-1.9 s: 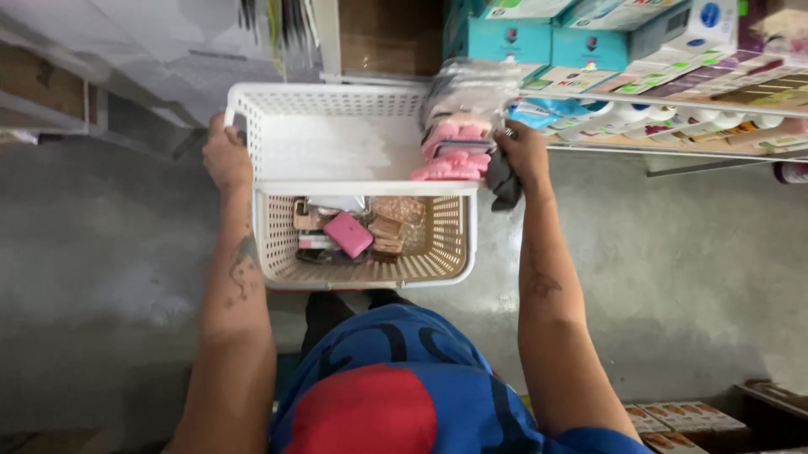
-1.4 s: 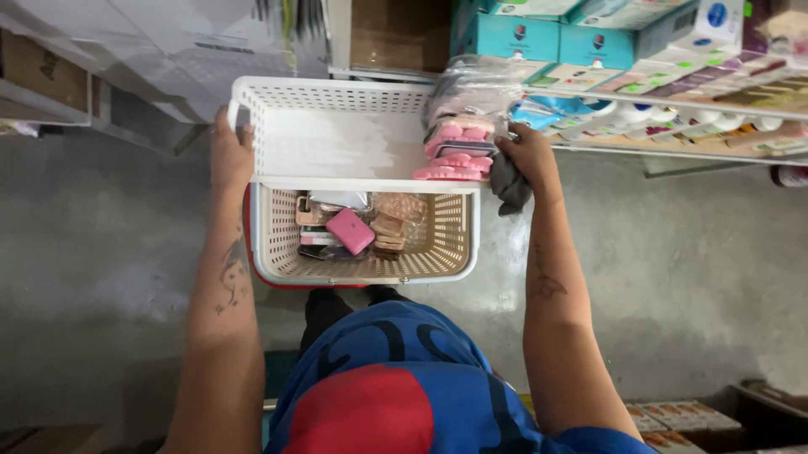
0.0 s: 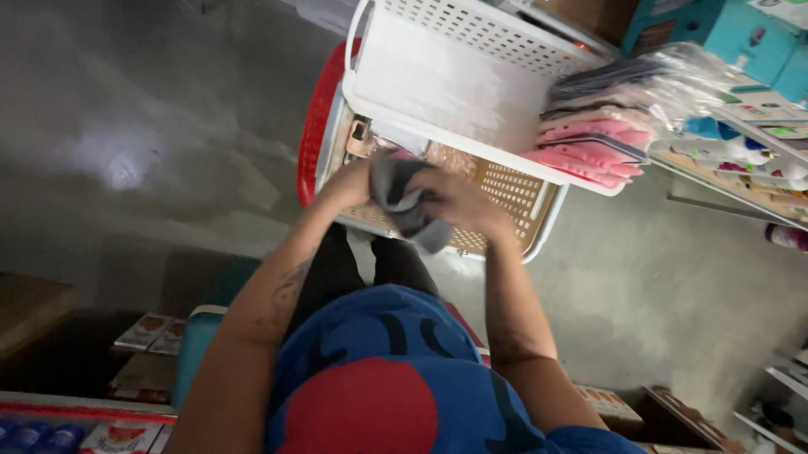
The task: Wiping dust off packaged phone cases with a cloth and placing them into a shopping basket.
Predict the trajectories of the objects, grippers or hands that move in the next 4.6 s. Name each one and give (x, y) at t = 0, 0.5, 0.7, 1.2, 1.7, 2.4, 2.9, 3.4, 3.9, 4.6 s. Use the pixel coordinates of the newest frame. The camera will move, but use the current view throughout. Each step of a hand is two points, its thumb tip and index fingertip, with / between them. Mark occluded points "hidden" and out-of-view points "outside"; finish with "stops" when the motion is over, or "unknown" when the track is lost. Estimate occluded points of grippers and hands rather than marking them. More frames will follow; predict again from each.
gray cloth: (407, 199) (399, 171) (395, 163) (422, 157) (413, 169) (410, 197) (402, 193) (364, 216) (270, 15) (243, 14)
white box with pink phone case picture: hidden hidden hidden hidden (359, 175) (358, 169) (332, 149) (311, 117) (338, 138) (313, 22)
small pink wallet-like case: (384, 172) (384, 172) (384, 172) (390, 154) (381, 144) (375, 154) stops
left hand: (391, 179)/(392, 168) (362, 157)/(346, 146) (360, 147)/(342, 142) (386, 160)/(386, 157) (343, 163)/(338, 159) (345, 154)/(330, 150) (350, 154)/(334, 162) (315, 154)/(306, 119) (282, 62)/(342, 37) outside
right hand: (425, 210)/(409, 191) (421, 168)/(417, 160) (422, 161)/(417, 156) (432, 148)/(430, 143) (392, 195)/(394, 194) (361, 190)/(356, 178) (360, 188)/(361, 172) (348, 184)/(347, 158) outside (165, 23)/outside

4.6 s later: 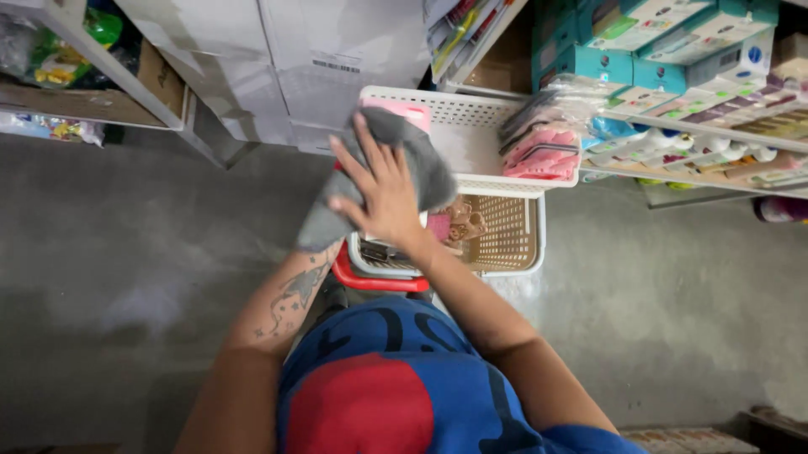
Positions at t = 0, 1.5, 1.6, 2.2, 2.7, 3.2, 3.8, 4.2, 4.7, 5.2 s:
gray cloth: (385, 164) (436, 131) (461, 103) (421, 123) (416, 149) (460, 133) (403, 146) (418, 138) (413, 126) (452, 70)
white box with pink phone case picture: (394, 158) (410, 122) (424, 159) (400, 142) (403, 132) (424, 140) (407, 147) (388, 122) (416, 191) (411, 181)
left hand: (345, 123)/(395, 125) (374, 130)/(404, 115) (385, 143)/(416, 134) (364, 124)/(387, 116) (354, 117)/(383, 110) (432, 172)/(389, 116) (358, 151)/(390, 130) (350, 111)/(393, 98) (424, 169)/(418, 142) (377, 139)/(398, 125)
right hand: (341, 181)/(348, 125) (406, 186)/(405, 148) (403, 166)/(424, 113) (402, 174)/(407, 134) (395, 203)/(398, 161) (445, 142)/(478, 107) (378, 216)/(373, 164) (412, 183)/(424, 135) (417, 134)/(415, 109) (397, 145)/(412, 88)

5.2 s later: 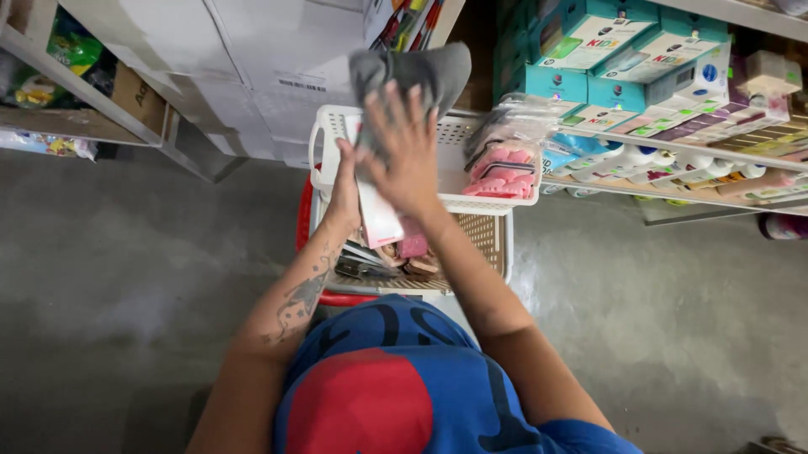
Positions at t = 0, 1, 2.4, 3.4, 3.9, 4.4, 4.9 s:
gray cloth: (407, 82) (380, 169) (395, 171) (390, 157) (390, 155) (399, 160) (425, 177)
white box with pink phone case picture: (379, 189) (365, 163) (353, 134) (365, 127) (364, 126) (372, 136) (349, 116)
left hand: (342, 149)/(367, 135) (355, 148)/(370, 139) (336, 123)/(317, 93) (342, 122)/(334, 104) (346, 123)/(333, 94) (351, 138)/(335, 111) (349, 159)/(314, 130)
right hand: (356, 154)/(368, 99) (362, 195)/(380, 157) (390, 185)/(394, 165) (391, 141)/(396, 126) (389, 143)/(396, 128) (399, 151)/(407, 131) (428, 179)/(434, 160)

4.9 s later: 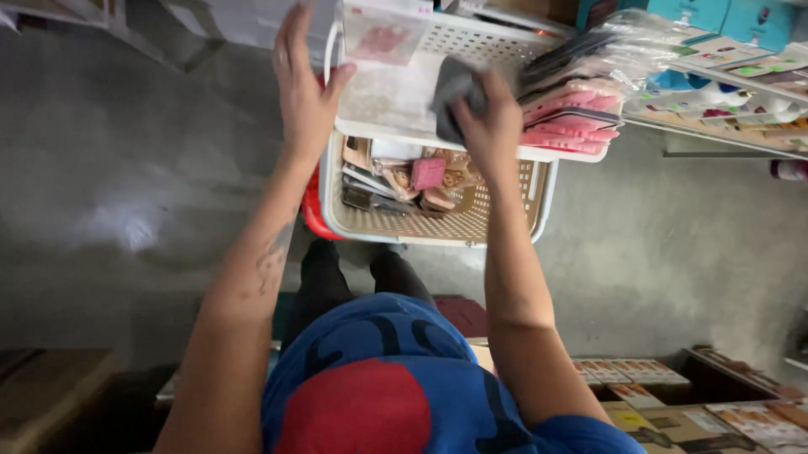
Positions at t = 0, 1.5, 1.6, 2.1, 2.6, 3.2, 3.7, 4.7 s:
gray cloth: (454, 98) (371, 164) (374, 162) (395, 162) hidden hidden (408, 157) (458, 122)
boxed clear phone case with dark rim: (396, 150) hidden hidden hidden hidden hidden (380, 136) (409, 114)
left hand: (355, 62)/(305, 11) (345, 133)/(341, 126) (335, 135)/(341, 123) (346, 120)/(344, 113) (344, 109)/(341, 99) (351, 115)/(348, 102) (349, 135)/(347, 118) (381, 192)/(388, 188)
right hand: (458, 101)/(470, 75) (371, 145)/(367, 129) (371, 139)/(369, 122) (410, 151)/(406, 133) (412, 139)/(412, 120) (414, 135)/(418, 118) (415, 146)/(421, 131) (438, 98)/(454, 55)

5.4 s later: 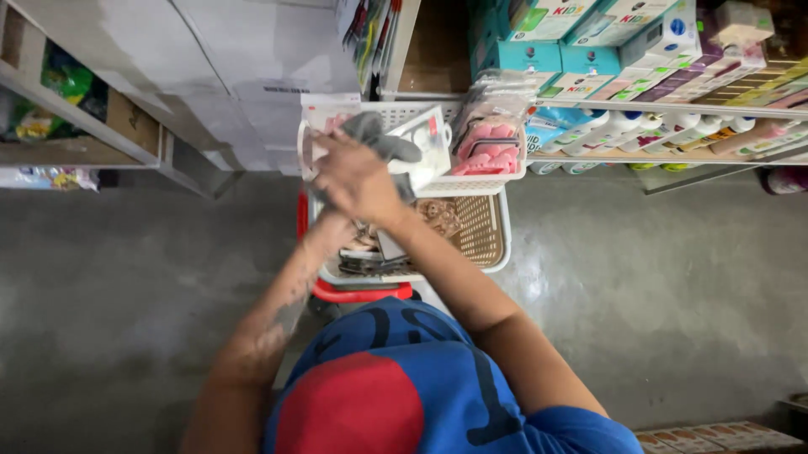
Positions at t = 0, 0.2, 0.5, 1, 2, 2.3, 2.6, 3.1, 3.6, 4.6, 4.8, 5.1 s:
gray cloth: (372, 145) (400, 110) (391, 131) (421, 130) (319, 171) (370, 174) (380, 111) (409, 144) (381, 93) (354, 171) (368, 77) (342, 137)
boxed clear phone case with dark rim: (407, 154) (370, 156) (372, 122) (376, 124) (368, 143) (351, 145) (363, 171) (370, 152) (374, 161) (338, 106) (362, 159) (351, 107)
left hand: (367, 198)/(369, 178) (353, 170)/(364, 148) (307, 144)/(348, 119) (320, 152)/(357, 136) (297, 203)/(291, 162) (303, 123)/(353, 102) (342, 134)/(380, 123) (340, 135)/(362, 129) (314, 133)/(349, 108) (330, 110)/(357, 112) (337, 129)/(363, 107) (314, 125)/(354, 98)
right hand: (334, 174)/(333, 149) (399, 94)/(421, 56) (349, 153)/(349, 113) (415, 107)/(465, 76) (307, 222)/(294, 170) (357, 170)/(386, 119) (354, 123)/(381, 67) (396, 126)/(401, 117) (347, 139)/(351, 89) (344, 187)/(354, 132) (351, 125)/(365, 68) (316, 193)/(327, 132)

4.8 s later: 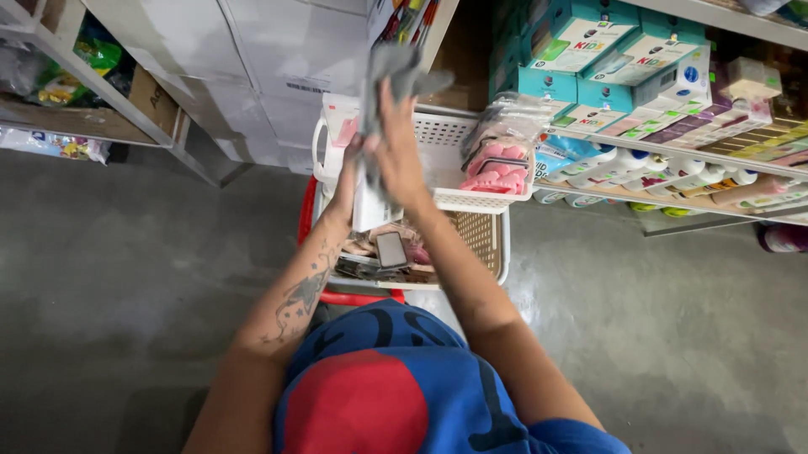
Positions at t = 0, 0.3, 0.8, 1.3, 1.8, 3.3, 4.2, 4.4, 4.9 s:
gray cloth: (391, 95) (360, 148) (381, 147) (396, 158) (390, 163) (399, 241) (415, 282) (417, 281) (421, 262)
boxed clear phone case with dark rim: (375, 170) (370, 120) (365, 87) (359, 128) (355, 129) (345, 152) stops
left hand: (354, 140)/(381, 121) (333, 133)/(374, 112) (349, 98)/(331, 65) (342, 126)/(335, 110) (337, 135)/(331, 123) (371, 202)/(364, 207) (376, 270)/(374, 271) (372, 272)/(370, 271) (362, 241)/(361, 233)
right hand: (369, 138)/(389, 86) (329, 198)/(347, 141) (365, 136)/(378, 88) (383, 142)/(392, 126) (383, 143)/(398, 136) (397, 233)/(395, 224) (372, 289)/(375, 274) (373, 284)/(374, 277) (391, 264)/(387, 259)

